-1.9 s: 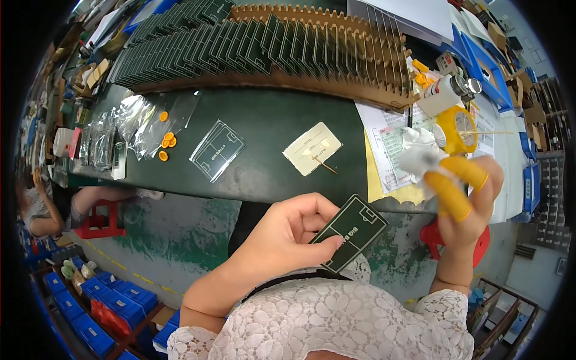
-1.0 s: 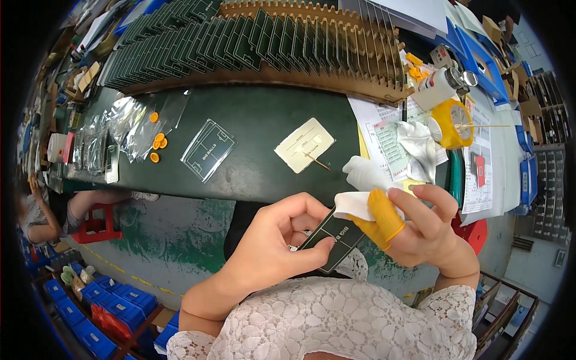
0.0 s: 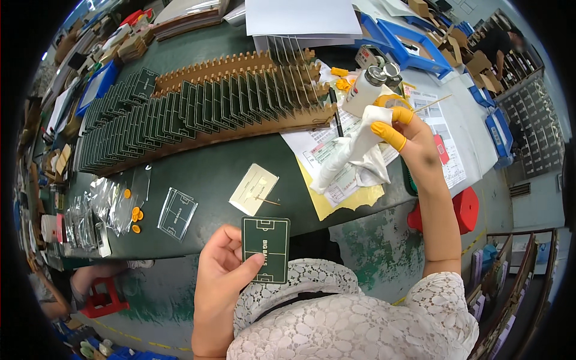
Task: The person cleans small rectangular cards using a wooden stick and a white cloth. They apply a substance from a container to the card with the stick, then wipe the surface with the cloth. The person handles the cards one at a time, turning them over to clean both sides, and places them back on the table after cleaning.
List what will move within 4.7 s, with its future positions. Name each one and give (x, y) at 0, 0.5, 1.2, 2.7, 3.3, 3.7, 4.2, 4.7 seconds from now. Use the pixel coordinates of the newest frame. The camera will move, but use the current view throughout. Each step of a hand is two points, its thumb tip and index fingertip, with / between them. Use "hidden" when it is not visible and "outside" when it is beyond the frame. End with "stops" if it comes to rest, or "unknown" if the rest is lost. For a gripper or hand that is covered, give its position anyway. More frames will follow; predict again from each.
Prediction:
green and cream football-pitch card: (265, 250) (263, 248) (257, 245) (268, 241) (257, 238) (260, 248) (257, 246) (252, 245)
white wiping cloth: (351, 148) (369, 128) (386, 125) (299, 202) (315, 195) (318, 192) (341, 158) (359, 137)
left hand: (263, 256)/(253, 243) (261, 255)/(253, 241) (254, 251)/(245, 238) (268, 249)/(250, 244) (256, 245)/(242, 240) (268, 252)/(256, 235) (262, 247)/(250, 235) (255, 243)/(245, 233)
right hand: (376, 128)/(373, 118) (398, 120)/(397, 96) (393, 86)/(390, 77) (309, 215)/(311, 206) (327, 193)/(315, 182) (328, 179)/(318, 168) (375, 129)/(376, 128) (389, 117)/(378, 113)

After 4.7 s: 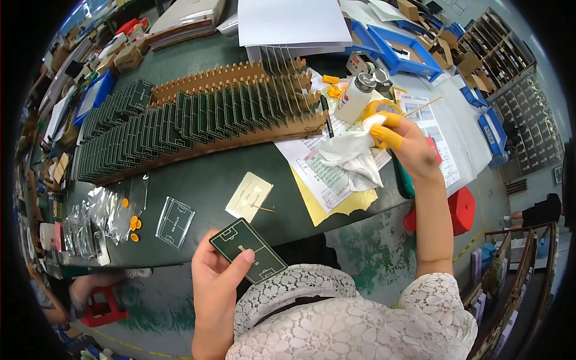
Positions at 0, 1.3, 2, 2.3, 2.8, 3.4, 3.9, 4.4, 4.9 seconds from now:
green and cream football-pitch card: (248, 251) (247, 254) (242, 251) (241, 245) (249, 244) (282, 251) (287, 256) (255, 240) (246, 226)
white wiping cloth: (349, 143) (349, 143) (376, 140) (370, 129) (361, 129) (319, 220) (318, 204) (328, 195) (329, 188)
left hand: (251, 249)/(241, 239) (248, 253)/(238, 244) (244, 251)/(232, 244) (246, 245)/(233, 237) (254, 244)/(240, 233) (290, 255)/(273, 234) (295, 259)/(278, 240) (257, 240)/(248, 221) (243, 227)/(239, 213)
right hand: (378, 122)/(367, 119) (368, 126)/(369, 120) (383, 101)/(385, 93) (384, 90)/(376, 81) (383, 106)/(374, 91) (335, 225)/(333, 220) (337, 205)/(345, 193) (358, 187)/(350, 178) (357, 177)/(352, 168)

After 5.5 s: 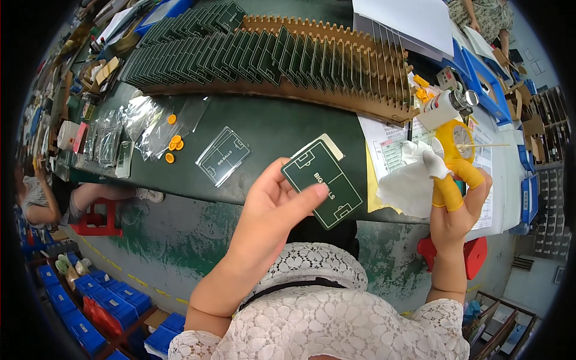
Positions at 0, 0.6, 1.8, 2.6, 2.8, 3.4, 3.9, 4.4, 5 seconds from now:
green and cream football-pitch card: (321, 184) (343, 215) (350, 226) (328, 201) (305, 198) (301, 197) (308, 197) (315, 201) (317, 205)
white wiping cloth: (408, 183) (414, 177) (407, 168) (407, 168) (407, 168) (392, 182) (392, 182) (393, 190) (399, 194)
left hand: (323, 185)/(320, 167) (325, 221)/(347, 215) (335, 233)/(348, 234) (319, 203)/(309, 200) (295, 197)/(282, 196) (290, 193)/(279, 194) (299, 194)/(287, 195) (306, 199)/(293, 198) (308, 202)/(294, 201)
right hand: (434, 183)/(435, 165) (414, 168)/(414, 154) (360, 209)/(350, 143) (371, 187)/(391, 136) (426, 167)/(437, 143) (401, 153)/(404, 149) (398, 153)/(401, 146) (407, 188)/(409, 181) (424, 202)/(422, 192)

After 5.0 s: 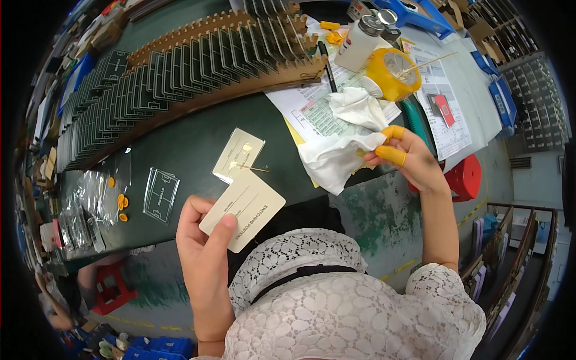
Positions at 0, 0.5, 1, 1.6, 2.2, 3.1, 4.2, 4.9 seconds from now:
green and cream football-pitch card: (242, 211) (242, 213) (240, 210) (265, 224) (278, 222) (275, 219) (264, 200) (275, 209)
white wiping cloth: (335, 159) (337, 163) (336, 159) (309, 178) (313, 171) (311, 169) (288, 167) (291, 167)
left hand: (230, 213)/(219, 218) (230, 215)/(218, 218) (227, 213)/(217, 217) (259, 226)/(248, 222) (276, 224)/(263, 218) (269, 220)/(256, 214) (260, 209)/(248, 181) (268, 211)/(272, 188)
right hand: (378, 151)/(373, 141) (373, 173)/(378, 161) (373, 162)/(369, 153) (328, 165)/(328, 154) (342, 182)/(334, 175) (348, 170)/(343, 151) (344, 142)/(336, 132) (342, 141)/(331, 130)

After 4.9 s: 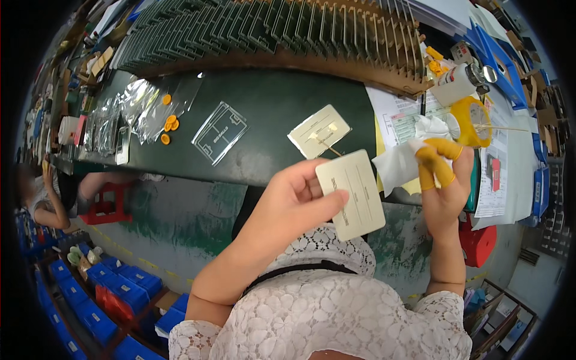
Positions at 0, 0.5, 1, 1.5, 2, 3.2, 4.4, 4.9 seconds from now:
green and cream football-pitch card: (351, 195) (341, 184) (333, 193) (338, 195) (332, 199) (331, 196) (367, 231) (364, 239)
white wiping cloth: (398, 165) (394, 158) (389, 158) (424, 149) (432, 143) (470, 123) (402, 202) (392, 204)
left hand: (348, 195)/(354, 174) (340, 180)/(343, 159) (334, 192)/(334, 170) (341, 194)/(343, 174) (332, 196)/(331, 178) (331, 191)/(330, 173) (370, 231)/(373, 221) (369, 238)/(370, 226)
right hand: (421, 161)/(420, 147) (428, 153)/(428, 136) (399, 151)/(402, 141) (456, 140)/(453, 137) (468, 141)/(463, 135) (487, 105)/(489, 96) (407, 221)/(413, 204) (406, 224)/(402, 210)

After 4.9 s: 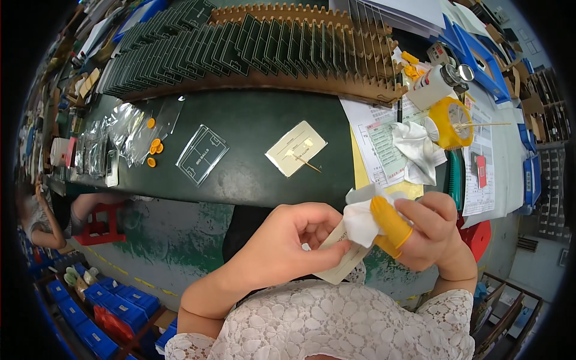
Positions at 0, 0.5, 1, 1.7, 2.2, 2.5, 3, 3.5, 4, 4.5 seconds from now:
green and cream football-pitch card: (343, 249) (335, 213) (322, 202) (254, 176) (254, 176) (251, 165) (286, 180) (264, 151) (264, 147) (299, 183)
white wiping cloth: (363, 215) (396, 163) (394, 156) (387, 140) stops
left hand: (347, 248)/(348, 237) (335, 208)/(342, 196) (322, 192)/(334, 178) (239, 174)/(265, 154) (243, 173)/(263, 154) (239, 164)/(258, 144) (283, 184)/(276, 150) (253, 142)/(256, 141) (251, 140)/(253, 138) (302, 195)/(287, 182)
right hand: (384, 232)/(378, 219) (422, 151)/(419, 130) (412, 149)/(409, 134) (398, 152)/(396, 129) (391, 156)/(390, 129) (382, 160)/(384, 131) (372, 192)/(384, 103) (370, 155)/(366, 104) (372, 154)/(362, 107) (325, 206)/(356, 96)

